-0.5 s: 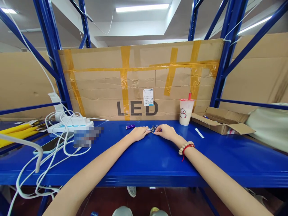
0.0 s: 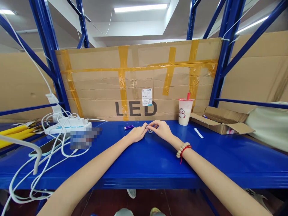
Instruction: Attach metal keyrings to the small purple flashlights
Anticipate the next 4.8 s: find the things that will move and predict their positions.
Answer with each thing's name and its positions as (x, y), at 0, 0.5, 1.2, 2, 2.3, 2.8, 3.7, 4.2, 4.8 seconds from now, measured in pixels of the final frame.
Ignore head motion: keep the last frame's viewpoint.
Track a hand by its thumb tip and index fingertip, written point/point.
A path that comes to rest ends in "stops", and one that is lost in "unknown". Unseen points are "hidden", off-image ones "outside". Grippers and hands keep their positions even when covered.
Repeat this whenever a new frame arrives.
left hand: (148, 128)/(147, 129) (148, 130)/(147, 130) (148, 130)/(146, 129) (148, 134)/(145, 136) (147, 134)/(145, 136) (148, 133)/(145, 136) (148, 131)/(145, 135) stops
right hand: (148, 126)/(148, 127) (147, 128)/(147, 130) (152, 129)/(151, 129) (152, 134)/(149, 133) (151, 135)/(149, 134) (151, 135)/(149, 135) (148, 128)/(147, 128) stops

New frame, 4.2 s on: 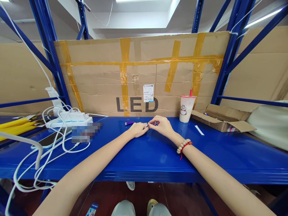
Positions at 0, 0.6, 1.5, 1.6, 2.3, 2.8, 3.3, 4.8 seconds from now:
left hand: (149, 127)/(146, 131) (148, 127)/(147, 129) (150, 127)/(147, 130) (150, 128)/(147, 130) (151, 128)/(146, 130) (151, 127)/(146, 130) (151, 126)/(150, 127) (152, 127)/(151, 126)
right hand: (149, 124)/(149, 125) (149, 124)/(147, 124) (152, 127)/(150, 126) (151, 128)/(149, 127) (150, 130)/(147, 129) (151, 131)/(149, 131) (151, 132)/(149, 132) (148, 124)/(148, 125)

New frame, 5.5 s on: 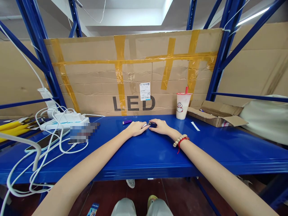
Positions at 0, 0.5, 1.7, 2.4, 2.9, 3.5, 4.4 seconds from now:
right hand: (150, 128)/(148, 122) (149, 129)/(148, 124) (151, 127)/(149, 122) (151, 127)/(149, 124) (152, 127)/(151, 122) (153, 126)/(154, 126) (151, 121)/(150, 120)

